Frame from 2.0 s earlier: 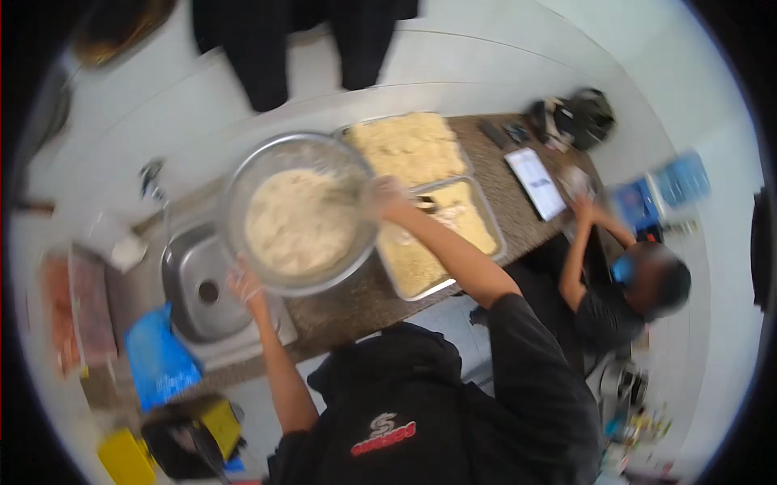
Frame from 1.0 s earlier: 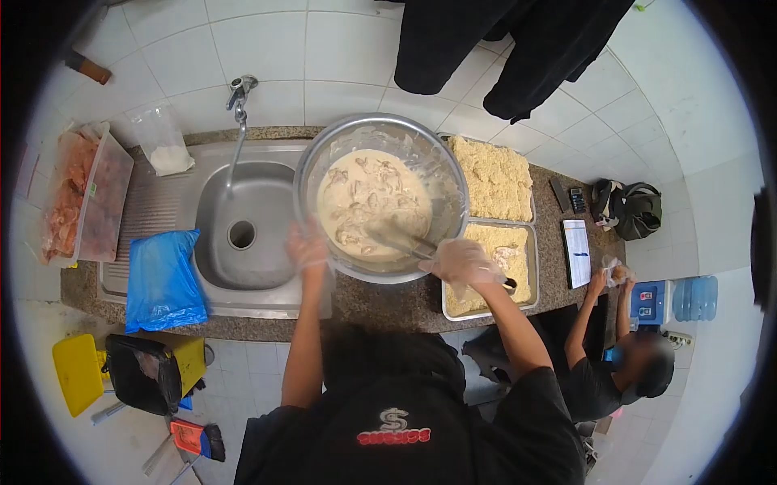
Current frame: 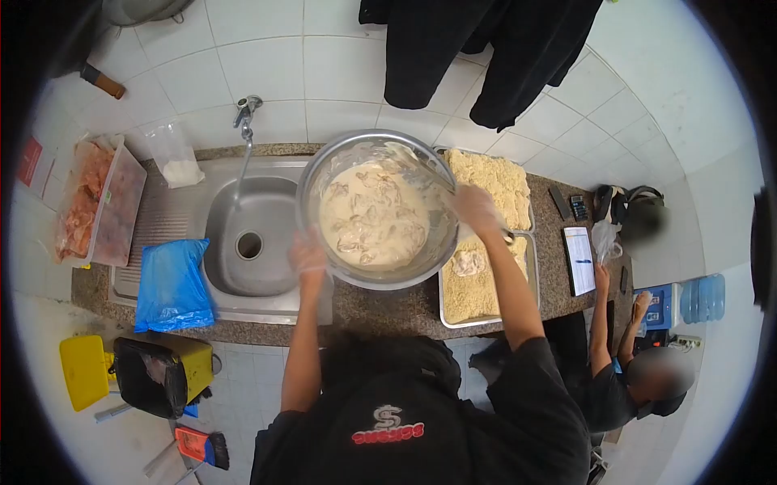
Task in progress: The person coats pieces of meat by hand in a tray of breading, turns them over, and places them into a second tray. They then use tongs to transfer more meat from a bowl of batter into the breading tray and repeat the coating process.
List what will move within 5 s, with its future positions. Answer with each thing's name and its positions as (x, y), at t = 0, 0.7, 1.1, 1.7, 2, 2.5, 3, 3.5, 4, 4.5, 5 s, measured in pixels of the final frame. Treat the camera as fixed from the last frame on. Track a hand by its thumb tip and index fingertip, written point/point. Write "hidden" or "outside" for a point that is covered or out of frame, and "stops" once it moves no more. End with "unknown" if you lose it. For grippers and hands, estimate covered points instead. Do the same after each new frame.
metal tongs: (442, 184) (543, 281) (553, 266) (542, 277) (520, 284) (465, 247) (484, 228) (436, 250) (436, 218) (422, 232) (452, 234)
battered meat piece: (401, 158) (516, 261) (520, 262) (507, 263) (497, 260) stops
battered meat piece: hidden hidden hidden hidden hidden hidden hidden hidden hidden (375, 207) (392, 204)
right hand: (444, 193)/(458, 200) (542, 293)/(551, 301) (556, 279)/(562, 288) (544, 288)/(547, 297) (523, 299)/(530, 303) (476, 261)/(484, 264) (493, 237)/(504, 243) (436, 262)/(458, 262) (435, 226)/(455, 227) (428, 248)/(449, 244) (461, 250)/(482, 256)

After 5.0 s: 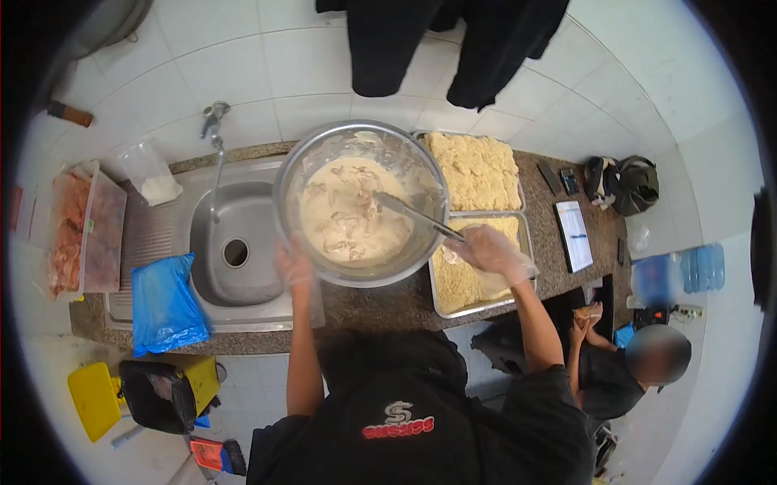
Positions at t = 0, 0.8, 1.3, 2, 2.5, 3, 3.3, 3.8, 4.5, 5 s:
metal tongs: (437, 226) (548, 279) (454, 231) (447, 180) (443, 204) (410, 215) (397, 201) (400, 222) (528, 235) (512, 283)
battered meat piece: (371, 199) (509, 244) hidden hidden hidden hidden (507, 245) stops
battered meat piece: hidden hidden hidden hidden hidden hidden hidden (362, 211) (489, 191) (453, 272)
right hand: (448, 241)/(471, 245) (555, 290)/(569, 294) (467, 248)/(488, 249) (455, 196)/(480, 194) (457, 218)/(476, 215) (417, 231)/(438, 222) (402, 216)/(420, 214) (407, 231)/(417, 229) (543, 267)/(554, 273) (530, 311)/(537, 302)

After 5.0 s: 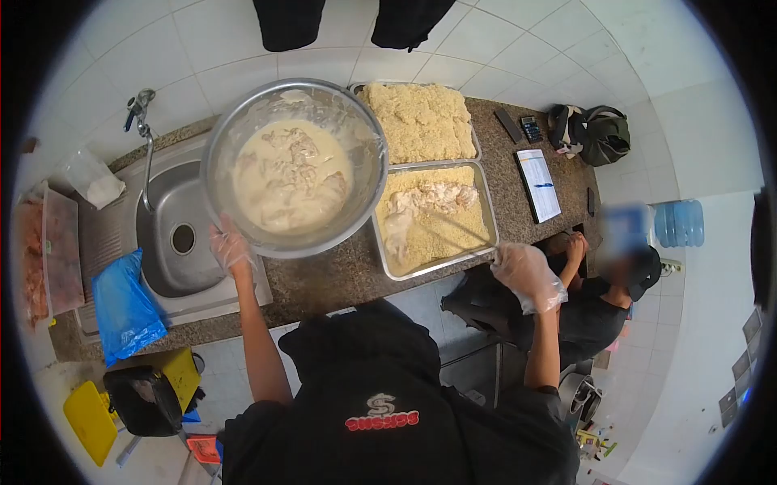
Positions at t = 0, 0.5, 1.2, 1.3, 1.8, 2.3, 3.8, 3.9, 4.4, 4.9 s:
metal tongs: (467, 238) (328, 184) stops
left hand: (224, 212)/(225, 223) (211, 240)/(226, 232) (451, 245)/(433, 228) (428, 255)/(422, 234) (435, 239)/(424, 226) (434, 232)/(433, 215) (446, 246)/(441, 242) (452, 234)/(447, 232) (427, 239)/(434, 220) (443, 205)/(442, 197)
right hand: (489, 269)/(497, 259) (368, 196)/(366, 169) (483, 235)/(484, 228) (464, 238)/(465, 229) (454, 231)/(456, 221) (450, 213)/(444, 198) (453, 232)/(459, 230) (450, 228)/(454, 223) (477, 200)/(471, 197) (487, 219)/(484, 216)

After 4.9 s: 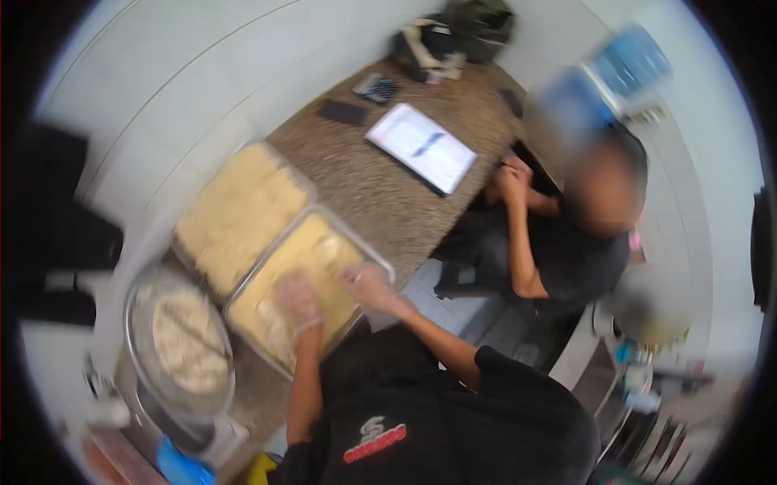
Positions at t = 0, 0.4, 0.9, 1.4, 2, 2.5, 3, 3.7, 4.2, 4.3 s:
left hand: (305, 283)/(300, 275) (310, 274)/(300, 267) (246, 309)/(237, 306) (320, 335)/(316, 330) (342, 311)/(333, 311) (313, 304)/(300, 295) (290, 310)/(283, 303) (315, 257)/(309, 244) (286, 269)/(277, 265) (293, 273)/(284, 268)
right hand: (344, 278)/(343, 273) (350, 279)/(351, 277) (310, 331)/(305, 325) (290, 302)/(292, 295) (337, 297)/(344, 288) (324, 285)/(328, 277) (321, 288)/(325, 274) (347, 276)/(346, 284) (327, 285)/(343, 282) (324, 289)/(342, 284)

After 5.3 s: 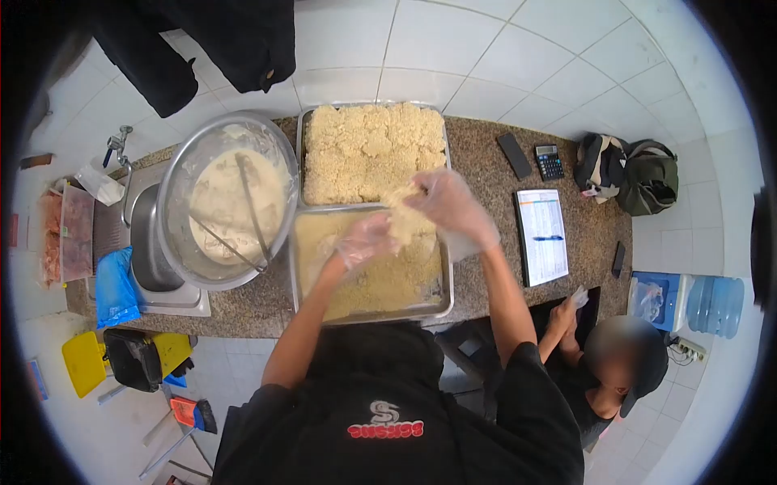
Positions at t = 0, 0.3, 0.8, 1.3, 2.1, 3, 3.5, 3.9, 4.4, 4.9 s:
battered meat piece: (407, 216) (430, 162) (430, 162) (429, 179) stops
left hand: (396, 246)/(390, 216) (435, 188)/(434, 180) (430, 172)/(430, 147) (396, 235)/(395, 216) (391, 267)/(394, 252) (381, 301)/(388, 280) (373, 300)/(371, 278) (386, 261)/(398, 241) (406, 292)/(405, 263) (387, 285)/(387, 271)
right hand: (410, 203)/(418, 194) (435, 148)/(445, 142) (433, 145)/(430, 141) (444, 280)/(441, 281) (426, 282)/(429, 268) (423, 267)/(422, 249) (408, 290)/(424, 272) (415, 260)/(418, 245) (418, 215)/(423, 208) (402, 261)/(413, 252)

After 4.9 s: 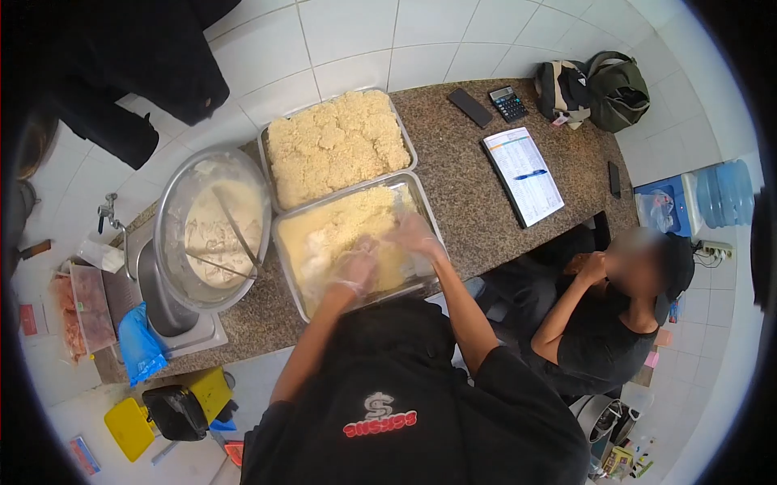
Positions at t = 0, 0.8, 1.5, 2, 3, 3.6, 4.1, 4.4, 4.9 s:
battered meat piece: (383, 222) (383, 222) (392, 226) (398, 228) (373, 240) (367, 178) (359, 135) stops
left hand: (377, 261)/(374, 248) (384, 279)/(374, 268) (383, 259)/(378, 240) (408, 248)/(405, 219) (361, 262)/(359, 248) (376, 193)/(369, 181) (359, 215)/(354, 212) (350, 252)/(345, 260) (360, 268)/(349, 267)
right hand: (384, 235)/(394, 224) (386, 265)/(397, 251) (402, 218)/(405, 219) (413, 227)/(413, 231) (379, 237)/(377, 229) (363, 159)/(360, 149) (338, 129)/(343, 111) (361, 173)/(359, 164) (350, 241)/(356, 222)

